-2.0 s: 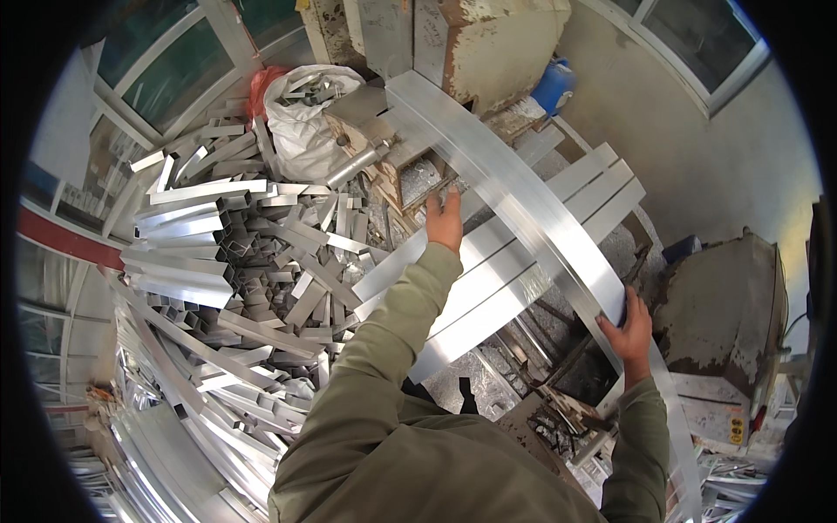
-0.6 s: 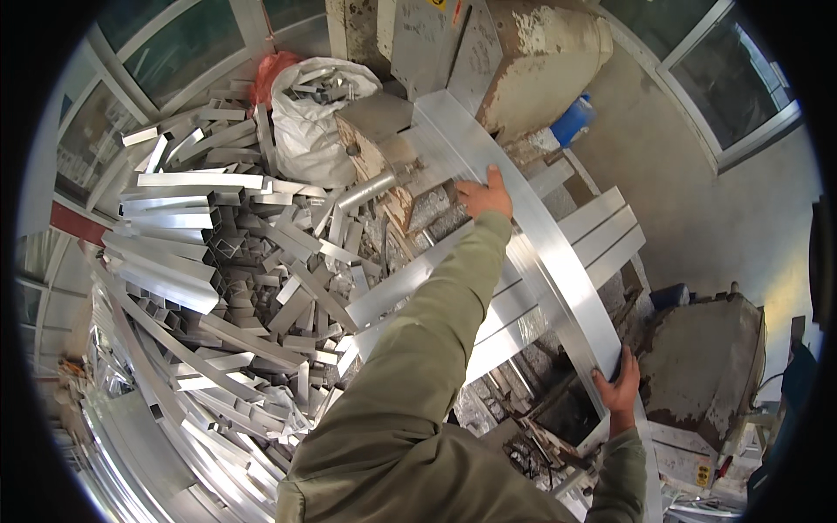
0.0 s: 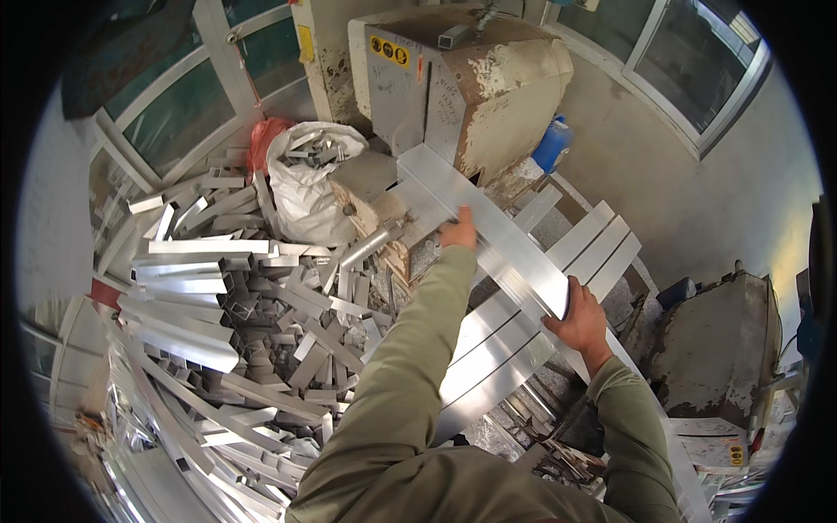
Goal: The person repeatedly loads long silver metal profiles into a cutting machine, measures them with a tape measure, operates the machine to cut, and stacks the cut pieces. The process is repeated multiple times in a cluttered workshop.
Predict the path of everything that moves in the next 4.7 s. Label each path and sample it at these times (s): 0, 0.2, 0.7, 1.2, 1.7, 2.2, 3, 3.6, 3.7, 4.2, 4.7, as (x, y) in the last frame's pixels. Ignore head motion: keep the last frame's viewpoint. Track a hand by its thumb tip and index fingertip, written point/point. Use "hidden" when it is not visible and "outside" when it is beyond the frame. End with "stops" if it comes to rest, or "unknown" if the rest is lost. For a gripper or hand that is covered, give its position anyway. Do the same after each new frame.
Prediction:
long silver metal profile bundle: (539, 281) (541, 281) (542, 286) (537, 282) (538, 282) (547, 289) (638, 406) (632, 401) (631, 399) (628, 393) (622, 386)
short metal tube spacer: (452, 37) (452, 37) (386, 45) (395, 181) (409, 184) (410, 185) hidden hidden hidden hidden hidden
short metal tube spacer: hidden hidden hidden hidden hidden hidden (756, 427) (755, 417) (752, 425) (652, 462) (644, 451)
left hand: (466, 204)/(441, 225) (456, 122)/(420, 107) (413, 45)/(377, 28) (410, 189)/(391, 164) (420, 192)/(403, 168) (421, 193)/(403, 170) (531, 313)/(571, 271) (525, 308)/(564, 269) stops
right hand: (549, 320)/(574, 278) (550, 322)/(575, 282) (548, 321)/(572, 280) (550, 320)/(574, 277) (549, 320)/(573, 277) (550, 322)/(575, 281) (557, 313)/(580, 285) (748, 435)/(757, 423) (744, 438)/(759, 435) (649, 470)/(659, 455) (647, 460)/(662, 452)

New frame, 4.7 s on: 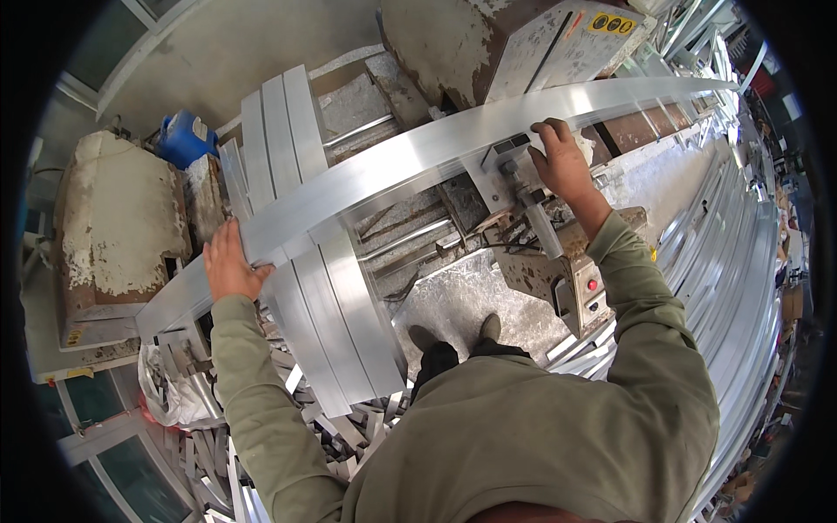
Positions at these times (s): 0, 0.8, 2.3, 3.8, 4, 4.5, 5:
long silver metal profile bundle: (412, 157) (431, 143) (518, 101) (344, 173) (339, 171) stops
left hand: (264, 269)/(233, 220) (257, 267)/(229, 218) (288, 236)/(243, 219) (278, 235)/(249, 224) (276, 220)/(255, 210) stops
right hand: (534, 150)/(534, 128) (592, 312)/(597, 309) (617, 284)/(615, 284) (622, 263)/(619, 250) (626, 265)/(625, 249) stops

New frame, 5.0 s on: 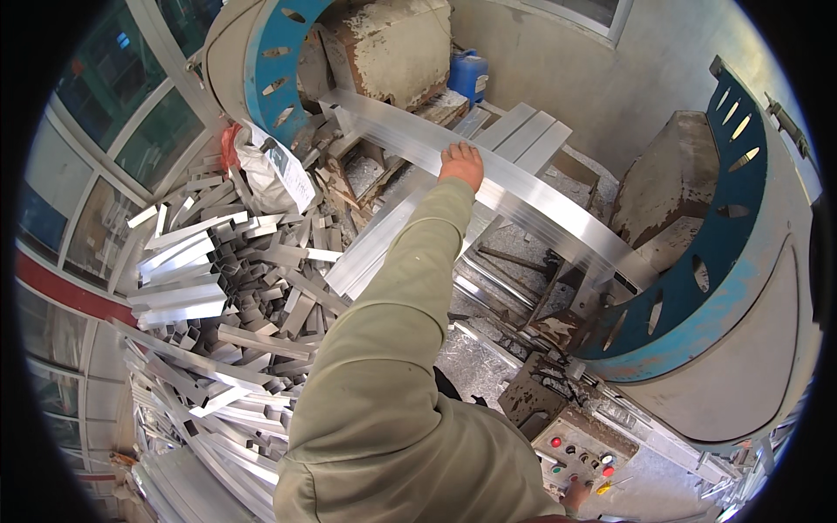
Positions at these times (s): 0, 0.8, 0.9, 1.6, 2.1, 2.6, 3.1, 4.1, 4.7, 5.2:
long silver metal profile bundle: (526, 190) (526, 190) (525, 190) (526, 191) (528, 194) (528, 190) (584, 236) (715, 350) stops
short metal tube spacer: (625, 282) (625, 282) (625, 282) (625, 282) (625, 282) (625, 282) (625, 282) (625, 282) (622, 282) (694, 257)
left hand: (473, 166)/(471, 146) (471, 178)/(469, 145) (471, 178)/(469, 145) (473, 182)/(470, 146) (475, 174)/(473, 150) (475, 164)/(472, 147) (472, 169)/(470, 152) (469, 185)/(468, 148) (465, 184)/(466, 148) (460, 183)/(462, 148)
right hand: (577, 482)/(593, 474) (574, 479)/(575, 478) (575, 478)/(575, 478) (580, 481)/(588, 473) (582, 487)/(593, 481) (539, 462)/(539, 466) (543, 466)/(545, 472) (614, 327)/(625, 316) (616, 296)/(624, 281) (705, 273)/(701, 280)

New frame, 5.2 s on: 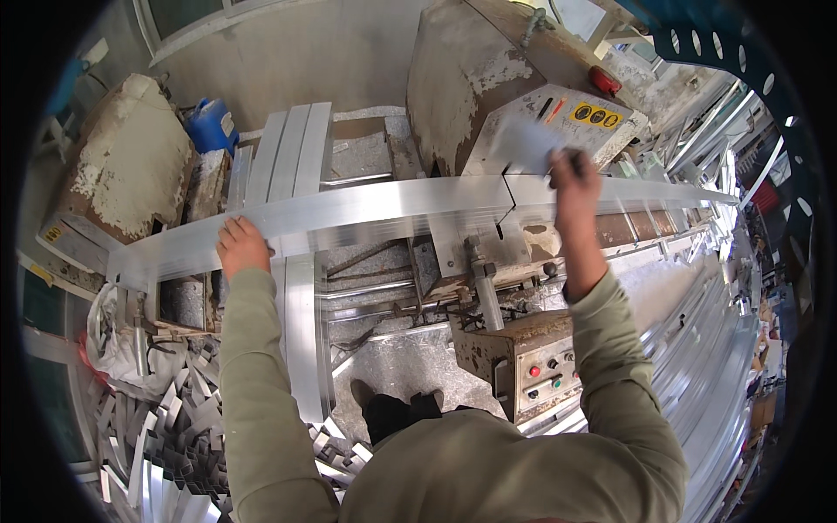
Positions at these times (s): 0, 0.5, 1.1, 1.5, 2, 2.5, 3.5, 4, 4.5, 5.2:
cut silver metal profile bundle: (314, 220) (293, 225) (296, 214) (290, 219) (299, 233) (288, 228) (279, 255) (255, 319) (261, 307) (236, 259)
short metal tube spacer: hidden hidden (124, 283) (101, 272) hidden hidden hidden hidden hidden hidden
left hand: (260, 247)/(236, 217) (252, 241)/(239, 226) (193, 244)/(173, 228) (103, 266)/(93, 264) (83, 187)/(67, 186) (215, 222)/(207, 208) (98, 308)/(82, 294) (149, 502)/(158, 490) (214, 513)/(220, 496) (235, 442)/(240, 424)
right hand: (552, 150)/(553, 158) (483, 116)/(476, 116) (306, 197)/(327, 196) (309, 197)/(328, 196) (307, 207)/(324, 201) (312, 205)/(319, 194) (243, 272)/(244, 276) (239, 341)/(246, 337) (265, 290)/(269, 296) (233, 241)/(247, 245)

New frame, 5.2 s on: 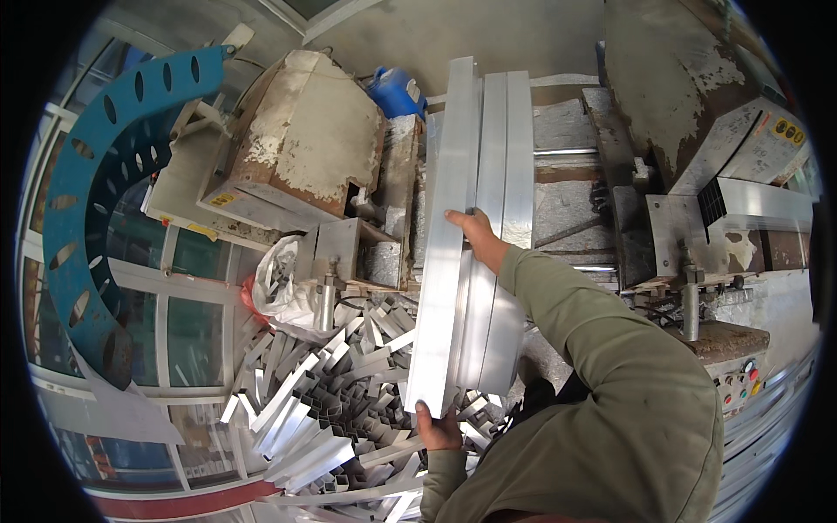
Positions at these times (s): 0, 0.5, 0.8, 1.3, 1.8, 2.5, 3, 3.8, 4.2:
long silver metal profile bundle: (769, 203) (769, 203) (769, 203) (769, 203) (782, 208) (734, 202) (646, 198) (517, 198) (490, 203)
cut silver metal profile bundle: (447, 229) (445, 227) (446, 230) (444, 254) stops
left hand: (416, 407)/(423, 388) (407, 384)/(419, 372) (405, 383)/(414, 372) (389, 393)/(396, 391) (413, 439)/(396, 448) (457, 433)/(444, 431) (457, 452)/(447, 449) (442, 321)/(417, 292) (413, 232)/(387, 194)
right hand: (448, 212)/(458, 215) (463, 258)/(475, 251) (533, 346)/(537, 336) (749, 256)/(743, 251) (759, 204)/(742, 212) (652, 194)/(646, 205) (502, 225)/(493, 225) (516, 190)/(506, 203) (459, 206)/(459, 222)

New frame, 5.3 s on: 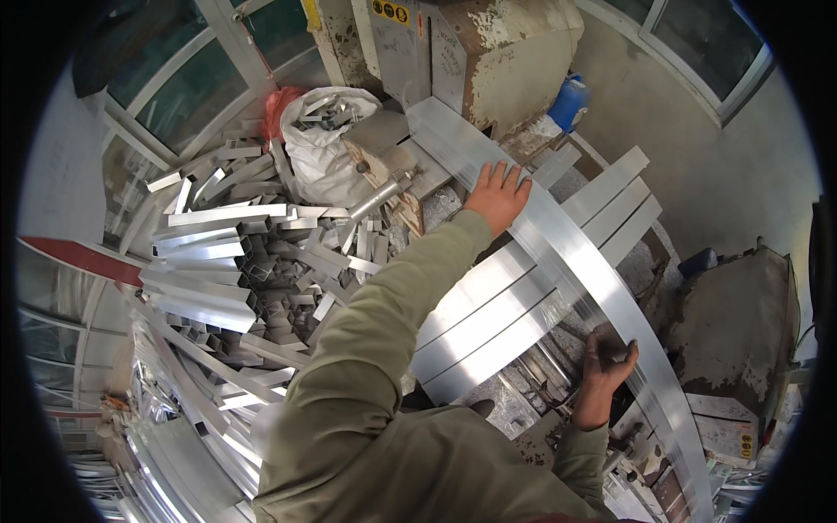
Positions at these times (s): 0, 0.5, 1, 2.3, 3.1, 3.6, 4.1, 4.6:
long silver metal profile bundle: (602, 288) (597, 278) (595, 272) (549, 223) (552, 222) (550, 222) (564, 233) (665, 375)
short metal tube spacer: hidden hidden hidden outside (379, 21) (418, 130) (439, 135) hidden
left hand: (509, 209)/(526, 177) (509, 197)/(522, 175) (514, 194)/(524, 173) (504, 162)/(508, 128) (362, 30)/(341, 18) (426, 135)/(416, 113) (443, 140)/(423, 106) (524, 245)/(562, 204)
right hand: (634, 339)/(627, 335) (630, 339)/(621, 332) (634, 337)/(625, 327) (551, 259)/(576, 218) (550, 258)/(574, 219) (553, 256)/(576, 217) (552, 258)/(577, 219) (546, 248)/(575, 219)

